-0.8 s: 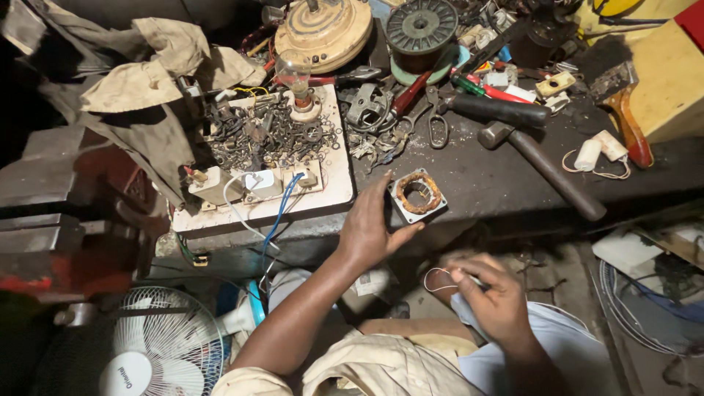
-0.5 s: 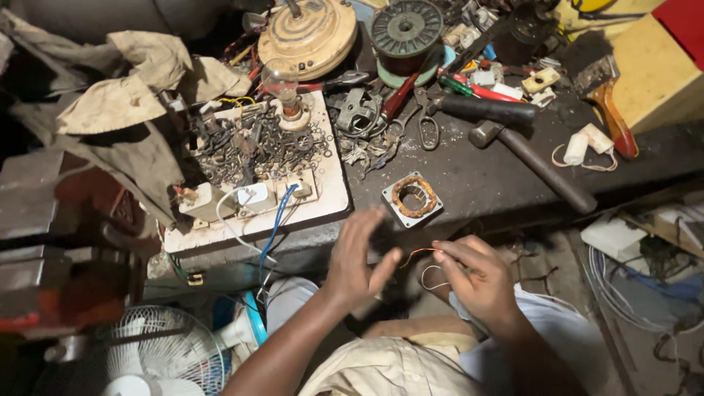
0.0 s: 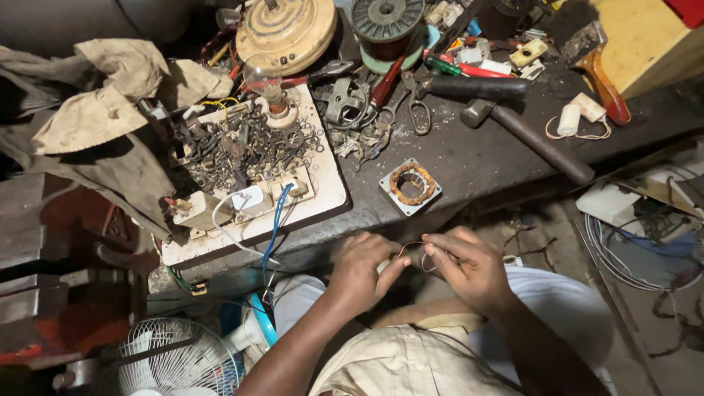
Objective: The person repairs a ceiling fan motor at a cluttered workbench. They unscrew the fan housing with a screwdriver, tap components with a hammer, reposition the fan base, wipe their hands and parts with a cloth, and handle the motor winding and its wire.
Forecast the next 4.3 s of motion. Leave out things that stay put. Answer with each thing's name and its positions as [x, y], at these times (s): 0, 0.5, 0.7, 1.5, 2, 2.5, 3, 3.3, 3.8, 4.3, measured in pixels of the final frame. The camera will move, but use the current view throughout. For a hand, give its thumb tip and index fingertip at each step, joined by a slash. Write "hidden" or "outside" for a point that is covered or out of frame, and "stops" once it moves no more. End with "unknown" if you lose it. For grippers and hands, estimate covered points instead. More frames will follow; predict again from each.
thin white wire: [416, 249] [410, 259] [416, 264] [424, 262] [427, 228] [426, 230] [400, 214] [397, 221] [410, 217] [428, 241]
left hand: [406, 264]/[400, 255] [396, 262]/[396, 252] [400, 255]/[395, 253] [412, 242]/[399, 254] [396, 232]/[381, 232] [401, 233]/[392, 220] [402, 226]/[405, 214] [403, 227]/[407, 219] [410, 245]/[410, 213] [400, 234]/[419, 223]
right hand: [431, 253]/[428, 238] [426, 259]/[424, 244] [431, 253]/[429, 240] [446, 230]/[449, 218] [440, 180]/[440, 171] [428, 190]/[424, 182] [393, 260]/[394, 231] [415, 241]/[412, 226] [436, 225]/[437, 218] [513, 267]/[505, 263]

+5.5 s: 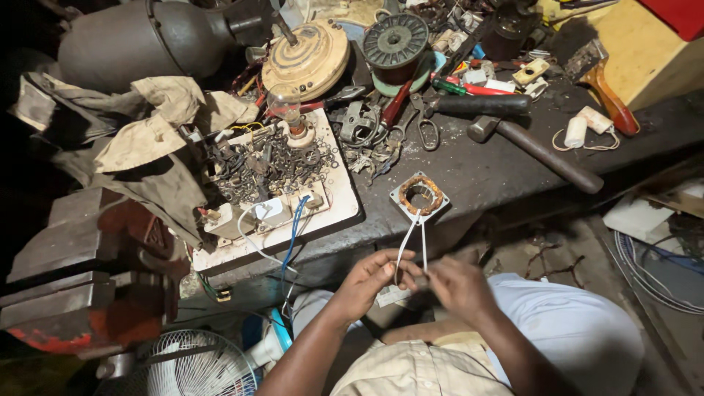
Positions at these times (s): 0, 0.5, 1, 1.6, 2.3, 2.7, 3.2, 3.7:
right hand: [429, 275]/[431, 269] [428, 245]/[435, 236] [423, 262]/[423, 255] [423, 235]/[426, 231] [422, 240]/[424, 233] [427, 252]/[430, 245] [425, 263]/[428, 257] [422, 250]/[424, 246]

